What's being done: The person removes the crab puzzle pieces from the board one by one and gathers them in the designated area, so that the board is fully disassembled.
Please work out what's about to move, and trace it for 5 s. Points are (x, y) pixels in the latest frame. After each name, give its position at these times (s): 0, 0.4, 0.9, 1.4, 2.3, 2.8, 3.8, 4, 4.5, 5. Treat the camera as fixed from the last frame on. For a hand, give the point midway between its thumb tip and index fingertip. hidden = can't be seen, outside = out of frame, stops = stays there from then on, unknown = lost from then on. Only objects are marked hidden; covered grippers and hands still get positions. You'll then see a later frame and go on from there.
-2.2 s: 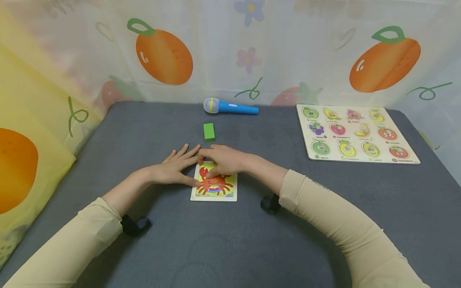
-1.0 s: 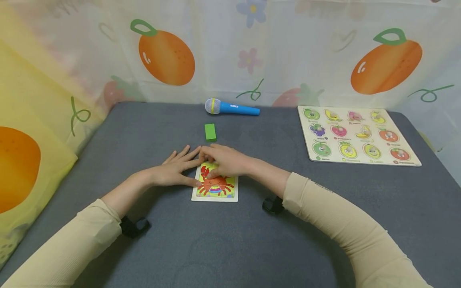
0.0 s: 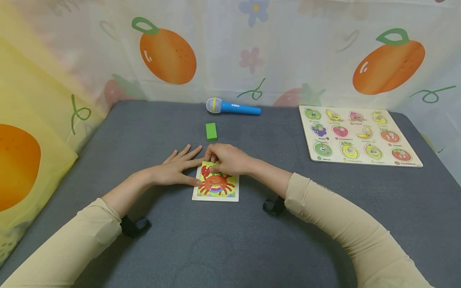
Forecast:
crab left-claw puzzle piece: (206, 170) (207, 168) (206, 168) (215, 164) (259, 167) (261, 169) (253, 166) stops
right hand: (204, 167) (204, 166) (203, 165) (211, 161) (255, 163) (257, 164) (248, 162) (248, 162) (248, 161) (235, 156)

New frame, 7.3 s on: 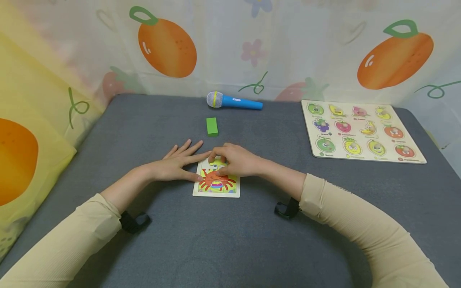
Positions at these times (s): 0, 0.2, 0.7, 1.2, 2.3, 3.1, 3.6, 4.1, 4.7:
crab eyes puzzle piece: (218, 165) (218, 165) (217, 164) (217, 163) (217, 163) (219, 161) (225, 157) (236, 152) (251, 149)
right hand: (209, 168) (208, 168) (208, 168) (207, 168) (211, 162) (214, 155) (221, 152) (232, 148) (247, 145)

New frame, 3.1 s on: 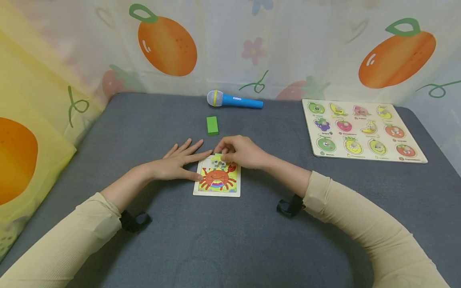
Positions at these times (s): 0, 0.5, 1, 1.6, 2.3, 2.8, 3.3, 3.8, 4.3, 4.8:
crab eyes puzzle piece: (220, 161) (226, 156) (236, 151) (251, 149) (269, 155) (272, 159) stops
right hand: (214, 155) (221, 151) (232, 148) (247, 145) (264, 151) (266, 155) stops

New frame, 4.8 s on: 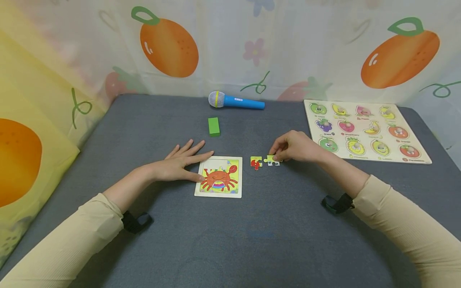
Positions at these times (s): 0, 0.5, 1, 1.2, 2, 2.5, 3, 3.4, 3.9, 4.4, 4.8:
right hand: (267, 157) (268, 157) (263, 151) (257, 153) (232, 163) (225, 168) stops

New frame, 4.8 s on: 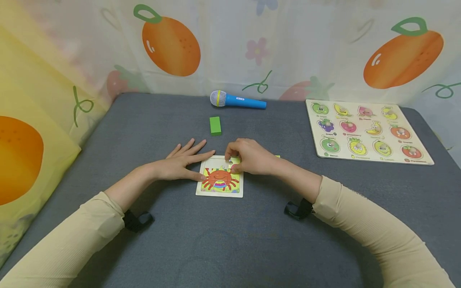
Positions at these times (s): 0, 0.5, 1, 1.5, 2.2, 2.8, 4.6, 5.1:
crab right-claw puzzle piece: (235, 165) (235, 164) (234, 164) (236, 161) (247, 157) (270, 153) (292, 161) (292, 161)
right hand: (225, 167) (224, 165) (225, 159) (229, 155) (241, 151) (264, 148) (285, 157) (286, 158)

